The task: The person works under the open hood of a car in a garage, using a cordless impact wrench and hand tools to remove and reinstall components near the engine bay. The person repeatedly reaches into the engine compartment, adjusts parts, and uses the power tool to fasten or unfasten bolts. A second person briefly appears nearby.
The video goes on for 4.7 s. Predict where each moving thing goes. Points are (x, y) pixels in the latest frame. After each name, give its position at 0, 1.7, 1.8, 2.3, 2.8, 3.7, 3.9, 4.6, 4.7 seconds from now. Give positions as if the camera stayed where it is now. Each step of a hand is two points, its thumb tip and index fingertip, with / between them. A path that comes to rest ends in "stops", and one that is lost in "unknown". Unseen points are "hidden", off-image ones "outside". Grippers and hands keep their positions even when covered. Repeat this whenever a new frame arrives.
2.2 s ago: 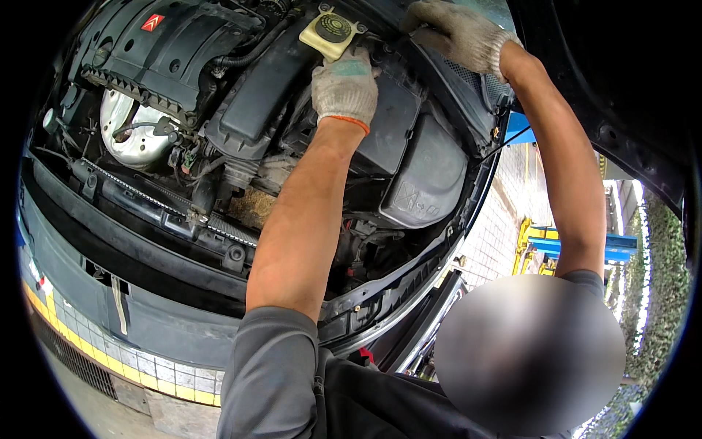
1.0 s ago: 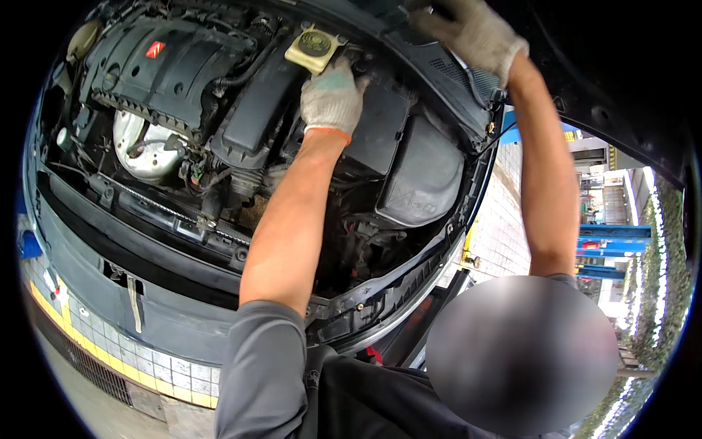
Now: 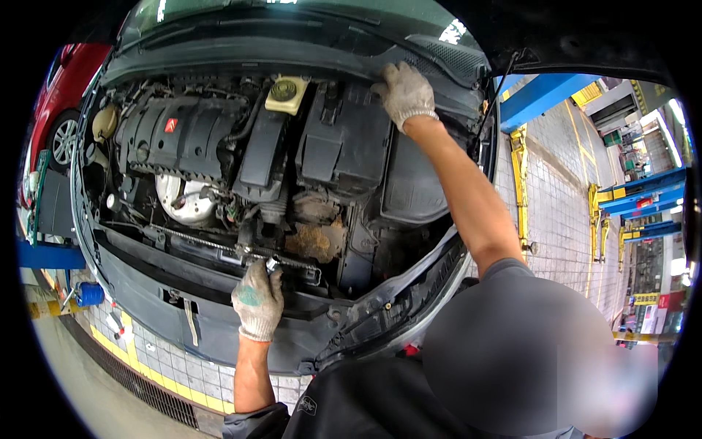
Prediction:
left hand: (275, 274)/(262, 260) (342, 97)/(321, 86) (343, 98)/(322, 89) (347, 97)/(323, 90) (345, 97)/(321, 89) (319, 88)/(303, 80) (315, 85)/(297, 78) (307, 81)/(286, 73) (305, 82)/(283, 72)
right hand: (376, 90)/(384, 77) (347, 52)/(365, 45) (338, 58)/(356, 50) (328, 60)/(350, 49) (329, 64)/(334, 58) (418, 133)/(414, 122) (469, 205)/(456, 198) (476, 269)/(465, 265) (477, 266)/(464, 263)

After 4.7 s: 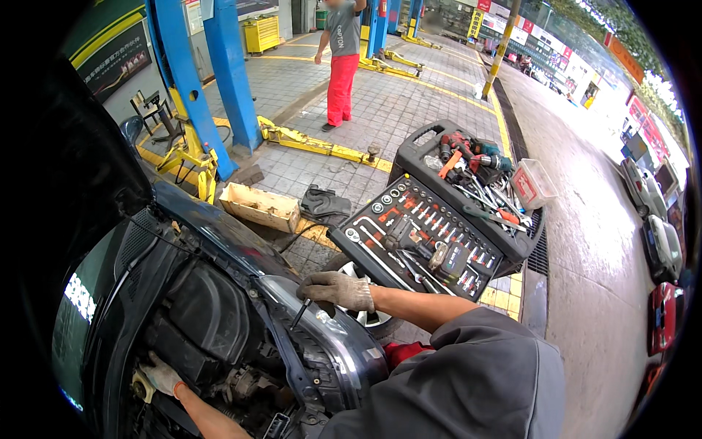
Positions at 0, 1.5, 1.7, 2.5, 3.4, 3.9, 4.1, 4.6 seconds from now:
thin black extension bit: (299, 315) (494, 278) (473, 286) (364, 316) hidden hidden hidden hidden
right hand: (302, 294)/(301, 299) (506, 285)/(488, 284) (480, 285)/(463, 290) (368, 296)/(368, 301) (121, 348)/(121, 329) (127, 357)/(123, 348) (130, 353)/(126, 342) (131, 353)/(124, 343)

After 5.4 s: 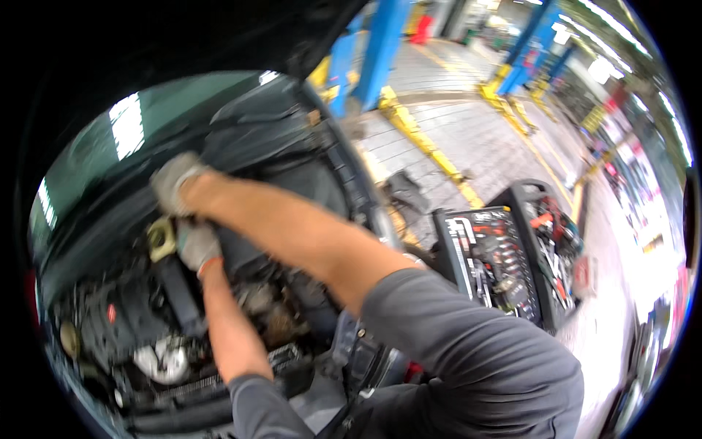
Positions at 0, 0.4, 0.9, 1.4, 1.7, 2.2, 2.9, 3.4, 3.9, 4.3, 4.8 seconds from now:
cordless impact wrench with gray battery: (498, 277) (498, 277) (498, 277) (498, 277) (498, 277) (498, 277) (498, 277) (498, 277) (498, 277) (474, 271) (503, 303)
thin black extension bit: hidden hidden hidden hidden (400, 295) (411, 333) (424, 381) (499, 320) hidden hidden hidden
small chrome socket: hidden hidden hidden hidden hidden hidden (417, 378) (460, 362) hidden hidden hidden
left hand: (198, 210)/(182, 210) (203, 207)/(186, 209) (201, 206)/(185, 206) (196, 211)/(178, 211) (190, 207)/(172, 207) (385, 344)/(378, 326) (420, 383)/(415, 375) (464, 344)/(461, 343) (461, 268)/(439, 270) (456, 264)/(443, 269) (487, 313)/(472, 297)
right hand: (170, 201)/(173, 191) (166, 187)/(172, 181) (145, 173)/(160, 164) (323, 250)/(323, 246) (408, 282)/(402, 286) (418, 344)/(409, 342) (432, 392)/(422, 377) (502, 343)/(494, 335) (540, 304)/(542, 299) stops

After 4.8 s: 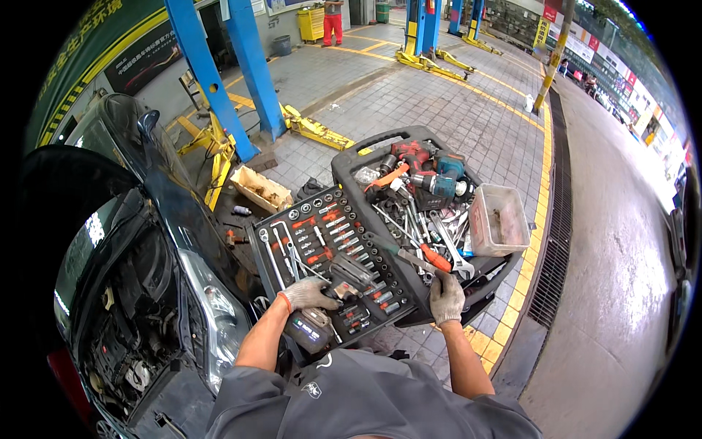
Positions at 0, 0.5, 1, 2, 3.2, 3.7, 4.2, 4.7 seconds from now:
cordless impact wrench with gray battery: (331, 296) (351, 306) stops
left hand: (335, 309)/(327, 292) (353, 318)/(345, 302) (347, 297)/(332, 293) (321, 258)/(324, 244) (321, 275)/(315, 258) (332, 270)/(325, 255) (277, 353)/(265, 346) (259, 395)/(246, 391)
right hand: (437, 280)/(439, 275) (439, 280)/(440, 275) (442, 282)/(443, 277) (436, 282)/(438, 277) (440, 283)/(441, 278) (450, 278)/(453, 272) (448, 270)/(451, 262) (431, 263)/(435, 254)

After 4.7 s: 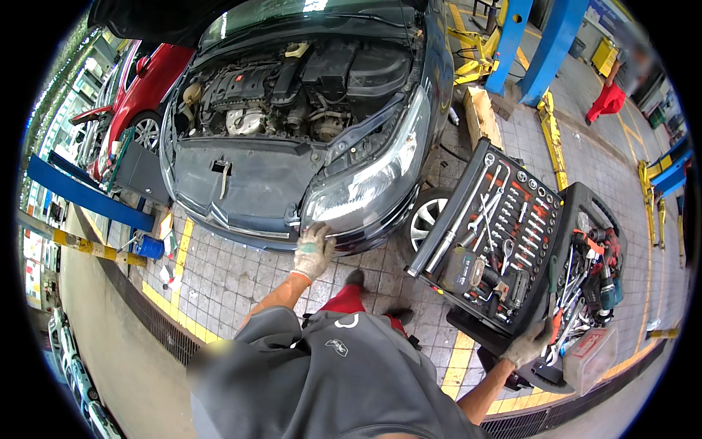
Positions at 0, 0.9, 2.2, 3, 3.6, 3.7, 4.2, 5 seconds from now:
cordless impact wrench with gray battery: (486, 280) (486, 280) (486, 280) (486, 280) (488, 265) (489, 264) (557, 311) (568, 322)
left hand: (333, 243)/(327, 228) (279, 197)/(270, 182) (275, 190)/(265, 174) (460, 263)/(475, 238) (472, 252)/(486, 234) (472, 253)/(486, 234) (548, 303)/(541, 290) (421, 207)/(400, 196)
right hand: (543, 323)/(548, 321) (451, 264)/(467, 243) (437, 256)/(458, 240) (385, 404)/(383, 403) (367, 410)/(363, 408) (371, 411)/(366, 409) (444, 410)/(441, 407) (451, 412)/(447, 412)

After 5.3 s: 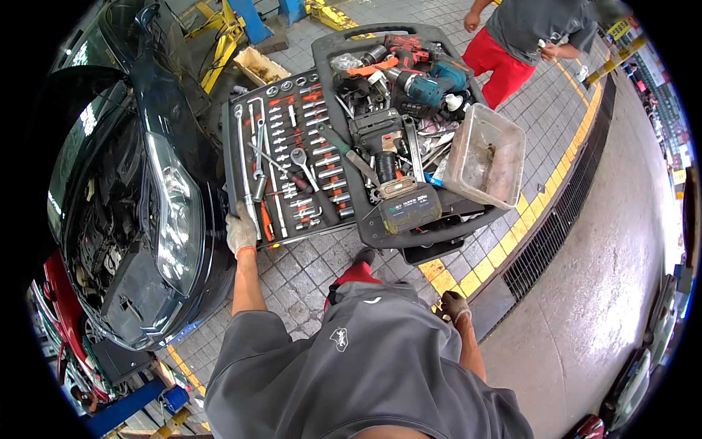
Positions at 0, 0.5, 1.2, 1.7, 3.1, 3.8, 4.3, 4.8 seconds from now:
tool drawer with socket set: (287, 162) (306, 157) hidden hidden hidden hidden hidden hidden
left hand: (239, 203)/(232, 220) (276, 202)/(269, 207) (341, 294)/(333, 292) (425, 287)/(421, 291) (485, 145)/(482, 151) (495, 100)/(496, 105) (470, 75)/(470, 79) (441, 67)/(441, 69)
right hand: (444, 295)/(442, 298) (457, 290)/(454, 292) (492, 267)/(488, 268) (535, 249)/(533, 252) (547, 118)/(549, 122) (462, 17)/(461, 20) (423, 12)/(424, 14) (385, 8)/(387, 9)

